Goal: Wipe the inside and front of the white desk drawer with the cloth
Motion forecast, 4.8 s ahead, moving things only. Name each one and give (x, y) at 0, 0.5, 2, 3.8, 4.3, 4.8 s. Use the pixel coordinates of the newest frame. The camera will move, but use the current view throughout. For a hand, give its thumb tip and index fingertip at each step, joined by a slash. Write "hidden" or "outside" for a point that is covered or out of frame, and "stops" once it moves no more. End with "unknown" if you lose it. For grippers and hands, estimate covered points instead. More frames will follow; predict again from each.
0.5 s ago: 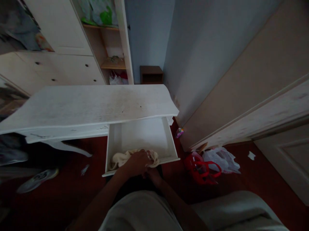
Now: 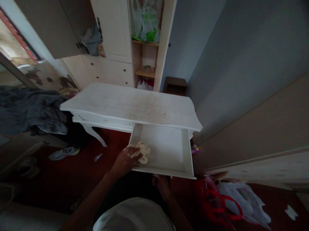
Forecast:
cream cleaning cloth: (141, 152) (141, 139) (147, 136) (160, 150) (145, 148) (146, 144)
white desk drawer: (162, 150) hidden hidden (156, 147) (159, 147) (161, 148)
left hand: (136, 158)/(142, 156) (140, 134)/(145, 130) (162, 139)/(163, 130) (174, 165)/(179, 169) (149, 162)/(155, 165) unknown

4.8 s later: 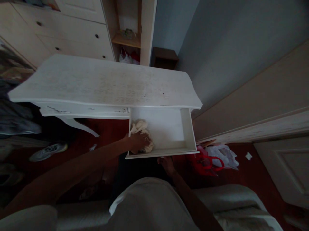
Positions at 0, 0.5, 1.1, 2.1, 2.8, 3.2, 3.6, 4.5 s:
cream cleaning cloth: (145, 129) (146, 124) (149, 124) (134, 85) stops
white desk drawer: (162, 132) (161, 132) (161, 133) (160, 133) (161, 133) (161, 132) (162, 132) (161, 123)
right hand: (163, 155)/(160, 157) (163, 155)/(161, 157) (162, 155)/(158, 157) (162, 156)/(158, 158) (163, 155)/(158, 157) (164, 154)/(158, 156) (167, 157)/(162, 159) (164, 139)/(160, 143)

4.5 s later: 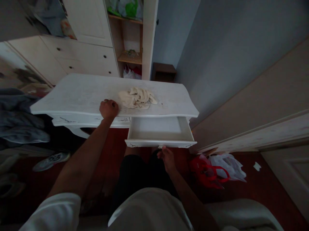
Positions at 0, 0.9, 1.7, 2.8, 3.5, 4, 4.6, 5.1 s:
cream cleaning cloth: (137, 98) (137, 98) (137, 98) (138, 113) (137, 127) (146, 126) (161, 128) (162, 126)
white desk drawer: (160, 131) (159, 120) stops
right hand: (164, 147)/(160, 151) (161, 119)/(159, 123) (156, 108)/(155, 112) (136, 119)/(137, 110) (139, 129)/(137, 123) (148, 129)/(145, 124) (166, 130)/(162, 124) (167, 123)/(169, 119)

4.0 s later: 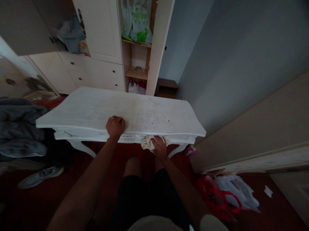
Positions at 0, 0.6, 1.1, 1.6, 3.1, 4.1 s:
cream cleaning cloth: (152, 142) (167, 146) (169, 144) (147, 145) (180, 145) (171, 153)
right hand: (153, 146)/(150, 140) (172, 148)/(168, 141) (174, 141)/(176, 137) (148, 142)/(150, 135) (185, 142)/(187, 139) (173, 149)/(174, 143)

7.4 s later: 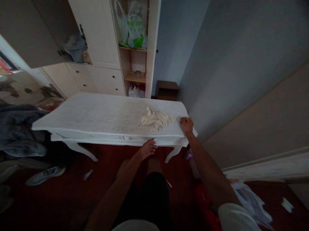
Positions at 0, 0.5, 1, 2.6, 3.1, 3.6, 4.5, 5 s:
cream cleaning cloth: (156, 119) (156, 119) (156, 119) (156, 119) (156, 119) (158, 129) (161, 149) (156, 144)
white desk drawer: (154, 140) (155, 140) (154, 147) (156, 164) stops
left hand: (153, 139)/(155, 143) (154, 140)/(157, 143) (155, 158)/(158, 161) (155, 197)/(159, 199) stops
right hand: (183, 118)/(180, 119) (183, 118)/(180, 119) (183, 118)/(180, 119) (181, 120)/(179, 120) (172, 115)/(176, 114) unknown

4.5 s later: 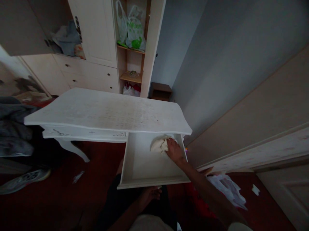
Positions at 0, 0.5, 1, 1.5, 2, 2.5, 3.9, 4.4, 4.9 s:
cream cleaning cloth: (161, 144) (156, 140) (136, 141) (133, 173) (150, 172) (168, 165) (135, 150) (134, 168) (140, 167)
right hand: (166, 150)/(165, 141) (155, 139)/(161, 134) (131, 146)/(134, 136) (132, 175)/(129, 172) (151, 174)/(147, 174) (172, 162)/(166, 158) (133, 149)/(133, 142) (130, 176)/(129, 177) (138, 174)/(136, 177)

